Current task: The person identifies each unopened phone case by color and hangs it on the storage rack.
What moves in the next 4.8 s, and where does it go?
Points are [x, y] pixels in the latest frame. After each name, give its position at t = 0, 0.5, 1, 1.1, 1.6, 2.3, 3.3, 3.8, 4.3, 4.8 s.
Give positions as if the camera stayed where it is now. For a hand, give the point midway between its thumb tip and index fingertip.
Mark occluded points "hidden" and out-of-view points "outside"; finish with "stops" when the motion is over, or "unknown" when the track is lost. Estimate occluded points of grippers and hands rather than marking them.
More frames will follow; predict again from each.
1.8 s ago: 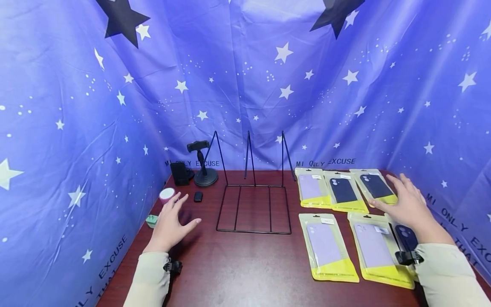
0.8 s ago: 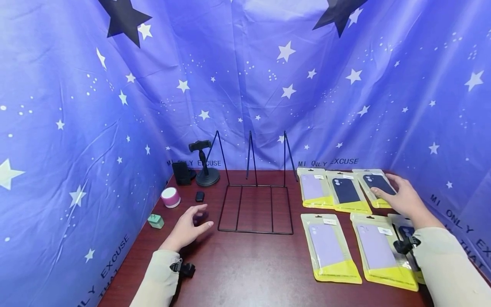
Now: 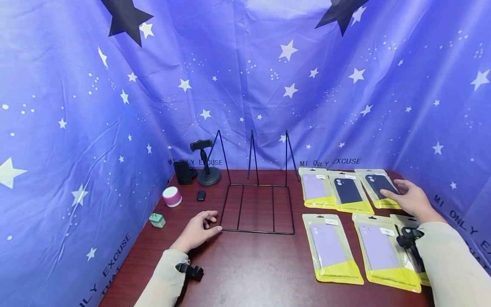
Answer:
black phone case in yellow pouch: [380, 188] [379, 187] [379, 187] [379, 187] [380, 186] [388, 180] [382, 155] [376, 147] [383, 145] [375, 148]
right hand: [397, 186] [397, 194] [396, 195] [396, 195] [397, 193] [401, 186] [396, 163] [382, 155] [388, 147] [385, 153]

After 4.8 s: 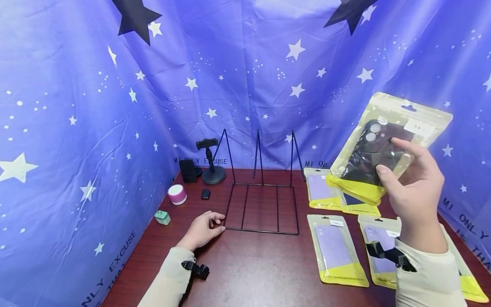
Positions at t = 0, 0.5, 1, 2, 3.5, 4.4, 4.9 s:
black phone case in yellow pouch: [385, 149] [356, 162] [330, 176] [276, 204] [257, 204] [256, 185] [257, 176]
right hand: [395, 155] [367, 166] [342, 178] [287, 202] [266, 196] [267, 178] [267, 168]

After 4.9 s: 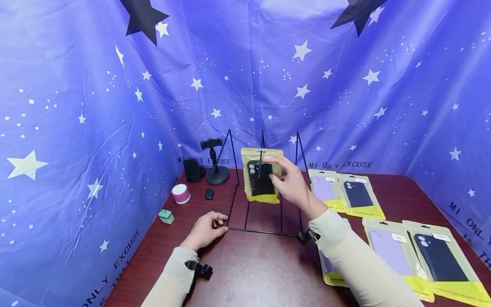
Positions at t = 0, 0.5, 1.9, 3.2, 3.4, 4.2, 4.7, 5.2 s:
black phone case in yellow pouch: [262, 177] [262, 167] [263, 155] stops
right hand: [271, 169] [271, 159] [272, 151] [298, 160] [310, 162] [358, 168] [376, 166] [376, 172]

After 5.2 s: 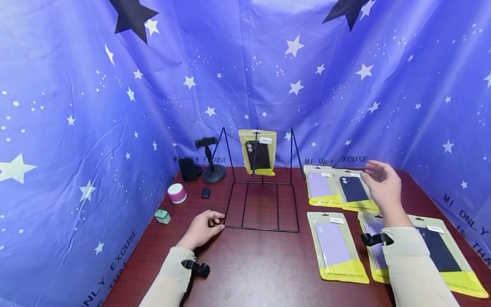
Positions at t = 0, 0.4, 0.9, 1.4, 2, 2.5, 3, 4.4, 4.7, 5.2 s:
black phone case in yellow pouch: [355, 190] [355, 190] [355, 190] [355, 190] [355, 190] [354, 190] [359, 188] [373, 171] [372, 168] [373, 163]
right hand: [371, 167] [368, 175] [368, 184] [369, 189] [368, 194] [369, 195] [370, 192] [377, 171] [381, 168] [379, 163]

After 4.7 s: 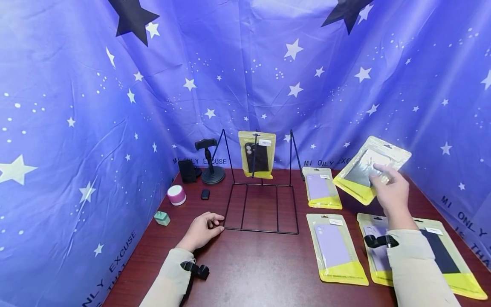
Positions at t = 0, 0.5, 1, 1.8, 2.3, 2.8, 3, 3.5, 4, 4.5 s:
black phone case in yellow pouch: [371, 170] [372, 164] [370, 159] [374, 155] [375, 155] [378, 158] [375, 159] [357, 168] [337, 184] [316, 193]
right hand: [380, 169] [377, 165] [383, 158] [388, 153] [390, 152] [393, 153] [391, 155] [373, 162] [352, 175] [331, 184]

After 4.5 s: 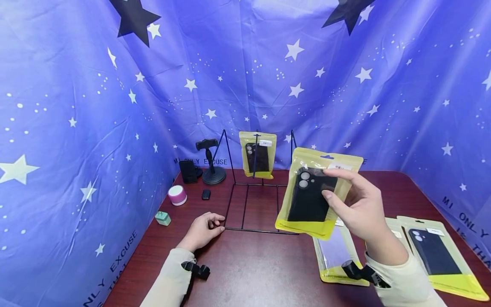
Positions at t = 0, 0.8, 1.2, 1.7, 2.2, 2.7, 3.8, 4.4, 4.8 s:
black phone case in yellow pouch: [317, 194] [293, 205] [280, 210] [265, 212] [257, 210] [255, 205] [256, 187] [256, 175] [256, 169]
right hand: [332, 184] [304, 197] [290, 201] [273, 200] [265, 198] [262, 193] [263, 175] [264, 163] [264, 159]

